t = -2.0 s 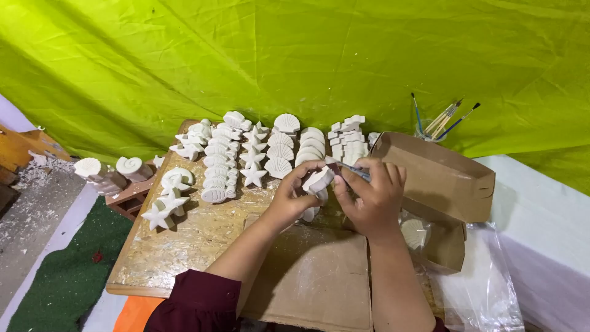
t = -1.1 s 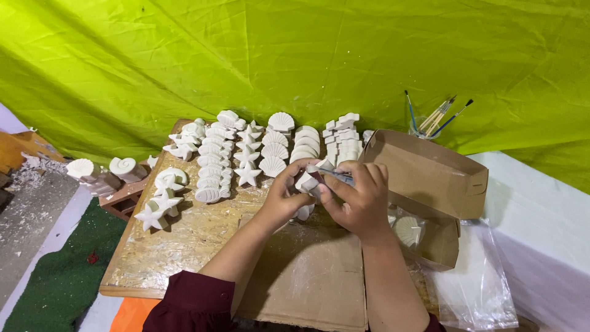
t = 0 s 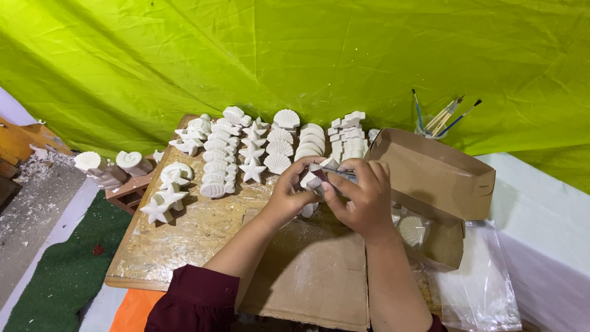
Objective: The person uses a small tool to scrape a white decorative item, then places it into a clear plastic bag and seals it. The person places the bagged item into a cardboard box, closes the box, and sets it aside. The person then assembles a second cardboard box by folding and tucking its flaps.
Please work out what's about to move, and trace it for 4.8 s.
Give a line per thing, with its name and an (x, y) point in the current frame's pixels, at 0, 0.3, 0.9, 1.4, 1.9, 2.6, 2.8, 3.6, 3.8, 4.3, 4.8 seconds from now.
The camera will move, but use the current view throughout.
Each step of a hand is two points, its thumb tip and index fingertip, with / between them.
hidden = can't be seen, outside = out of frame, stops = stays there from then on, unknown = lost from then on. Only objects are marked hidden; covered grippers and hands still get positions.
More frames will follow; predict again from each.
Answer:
white plaster seahorse figurine: (314, 179) (317, 177) (315, 177) (316, 178) (316, 166) (315, 169) (314, 180) (324, 269) (324, 269) (337, 282) (338, 220)
small folded piece of sandpaper: (334, 172) (340, 166) (345, 163) (340, 168) (324, 176) (332, 175) (336, 171) (324, 174) (331, 172) (348, 170) (371, 167)
left hand: (319, 197)/(323, 159) (317, 196)/(319, 157) (319, 197)/(322, 156) (320, 198)/(321, 159) (316, 190)/(316, 150) (321, 192)/(318, 154) (323, 197)/(324, 160) (313, 172)/(319, 181) (326, 193)/(326, 193) (329, 313)/(352, 264) (326, 228)/(355, 207)
right hand: (325, 183)/(330, 179) (338, 174)/(343, 174) (335, 175)/(340, 170) (332, 175)/(336, 171) (317, 187)/(318, 185) (325, 186)/(326, 182) (328, 182)/(331, 179) (323, 180)/(327, 183) (330, 181)/(335, 184) (356, 181)/(354, 181) (378, 178)/(373, 181)

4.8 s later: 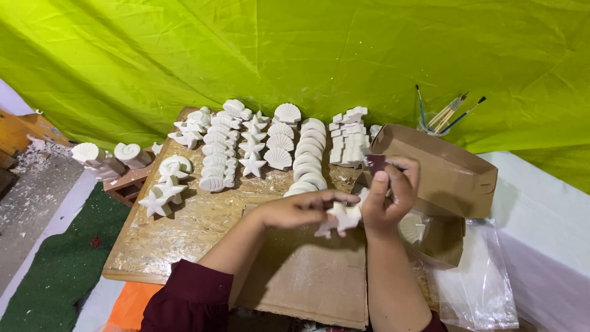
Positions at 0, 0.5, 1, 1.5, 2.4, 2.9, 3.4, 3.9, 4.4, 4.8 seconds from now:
white plaster seahorse figurine: (342, 216) (308, 163) (312, 174) (309, 170) (316, 178) (309, 167) (293, 155) (293, 164) (297, 164) (310, 174)
small folded piece of sandpaper: (375, 162) (342, 164) (343, 166) (337, 168) (341, 167) (327, 177) (305, 206) (305, 209) (309, 227) (314, 225)
left hand: (328, 223)/(357, 203) (297, 156)/(311, 140) (308, 165)/(325, 152) (306, 163)/(320, 147) (314, 170)/(332, 158) (286, 149)/(319, 139) (301, 155)/(299, 137) (315, 164)/(304, 142) (303, 157)/(304, 150) (317, 166)/(315, 158)
right hand: (382, 173)/(377, 176) (335, 176)/(335, 168) (333, 178)/(336, 171) (325, 181)/(324, 165) (341, 177)/(343, 177) (319, 188)/(319, 184) (305, 207)/(307, 207) (311, 210)/(307, 208) (319, 228)/(318, 214) (466, 272)/(471, 259)

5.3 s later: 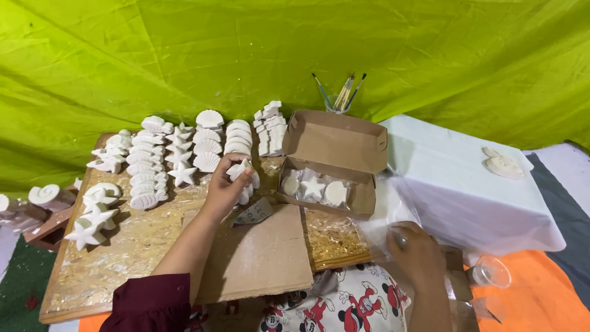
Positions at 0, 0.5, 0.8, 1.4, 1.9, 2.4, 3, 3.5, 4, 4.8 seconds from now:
white plaster seahorse figurine: (240, 173) (250, 178) (251, 176) (261, 186) (241, 182) (236, 177) (239, 173) (254, 187) (289, 200) (298, 203)
clear plastic bag: (387, 217) (390, 223) (397, 218) (347, 193) (276, 188) (278, 190) (275, 180) (288, 186) (279, 178) (290, 182)
left hand: (249, 170)/(247, 161) (261, 180)/(261, 169) (260, 177)/(263, 167) (268, 195)/(276, 183) (245, 188)/(254, 177) (241, 175)/(244, 164) (250, 174)/(255, 163) (262, 193)/(271, 179) (250, 176)/(256, 167) (258, 186)/(257, 167)
right hand: (391, 235)/(389, 233) (417, 223)/(414, 236) (411, 219)/(434, 244) (339, 218)/(354, 232) (285, 212)/(274, 208) (288, 208)/(296, 178) (277, 209)/(302, 180) (259, 228)/(278, 194) (276, 214)/(296, 185) (302, 207)/(299, 195)

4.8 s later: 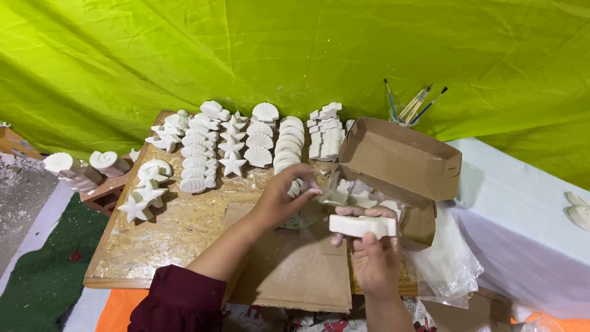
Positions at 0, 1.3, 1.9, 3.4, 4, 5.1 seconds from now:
white plaster seahorse figurine: (362, 226) (363, 197) (353, 203) (330, 200) (324, 191) (318, 197)
clear plastic bag: (352, 198) (324, 224) (309, 240) (310, 241) (305, 234) (316, 257)
left hand: (313, 194)/(317, 174) (322, 210)/(328, 206) (323, 211)/(329, 205) (325, 195)/(323, 191) (329, 206)/(324, 174) (322, 192)/(328, 184)
right hand: (368, 231)/(365, 218) (365, 213)/(379, 185) (356, 211)/(367, 179) (336, 203)/(341, 188) (332, 192)/(344, 181) (340, 187)/(341, 197)

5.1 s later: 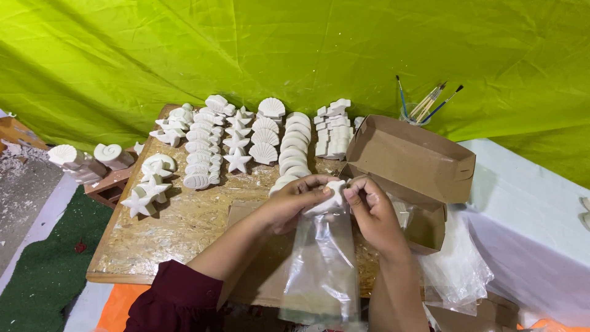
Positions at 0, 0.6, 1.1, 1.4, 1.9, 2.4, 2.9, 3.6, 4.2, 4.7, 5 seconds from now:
white plaster seahorse figurine: (325, 198) (328, 197) (320, 197) (324, 205) (334, 191) (319, 206) (304, 214) (341, 186) (342, 179) (342, 180) (330, 181)
clear plastic bag: (322, 260) (319, 258) (291, 255) (326, 266) (335, 248) (306, 240) (311, 204) (367, 183) (368, 185) (362, 191) (354, 197)
left hand: (329, 193)/(335, 185) (326, 186)/(336, 180) (320, 189)/(327, 188) (332, 193)/(338, 186) (324, 189)/(328, 175) (319, 185)/(319, 173) (303, 169)/(297, 168) (318, 182)/(303, 147) (325, 184)/(308, 193) (330, 202)/(320, 175) (330, 185)/(324, 183)
right hand: (348, 189)/(349, 199) (349, 190)/(353, 201) (337, 197)/(343, 211) (343, 189)/(348, 204) (358, 176)/(360, 191) (348, 182)/(353, 195) (321, 231)/(330, 195) (345, 187)/(358, 175) (351, 181)/(365, 176) (354, 186)/(366, 181) (332, 187)/(348, 182)

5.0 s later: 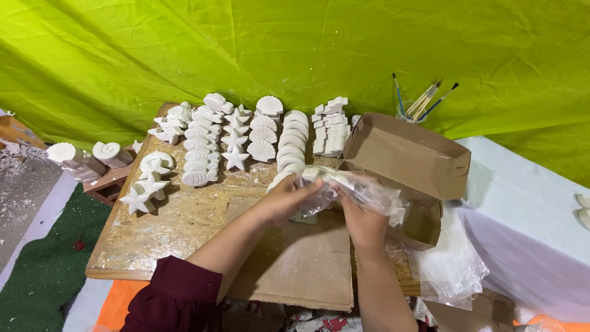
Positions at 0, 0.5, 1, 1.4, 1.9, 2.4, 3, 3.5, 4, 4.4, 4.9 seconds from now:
white plaster seahorse figurine: (326, 177) (312, 165) (316, 177) (316, 182) (313, 180) (333, 216) (330, 214) (328, 217) (331, 226) (328, 231) (304, 238)
clear plastic bag: (350, 192) (339, 168) (342, 181) (332, 184) (329, 184) (344, 193) (333, 195) (335, 204) (338, 219) (337, 224) (315, 220)
left hand: (326, 181)/(320, 179) (318, 173)/(309, 154) (312, 171)/(318, 167) (325, 185)/(317, 163) (324, 185)/(315, 160) (326, 203)/(329, 192) (321, 186)/(321, 176) (317, 197)/(322, 196) (313, 208)/(319, 206) (293, 211)/(316, 207) (287, 200)/(313, 189)
right hand: (329, 182)/(344, 177) (336, 179)/(356, 168) (351, 173)/(349, 178) (338, 190)/(347, 188) (332, 195)/(341, 188) (379, 175)/(374, 170) (357, 182)/(361, 175) (365, 190)/(363, 184) (357, 221)/(348, 206) (359, 225)/(365, 231) (374, 223)/(386, 208)

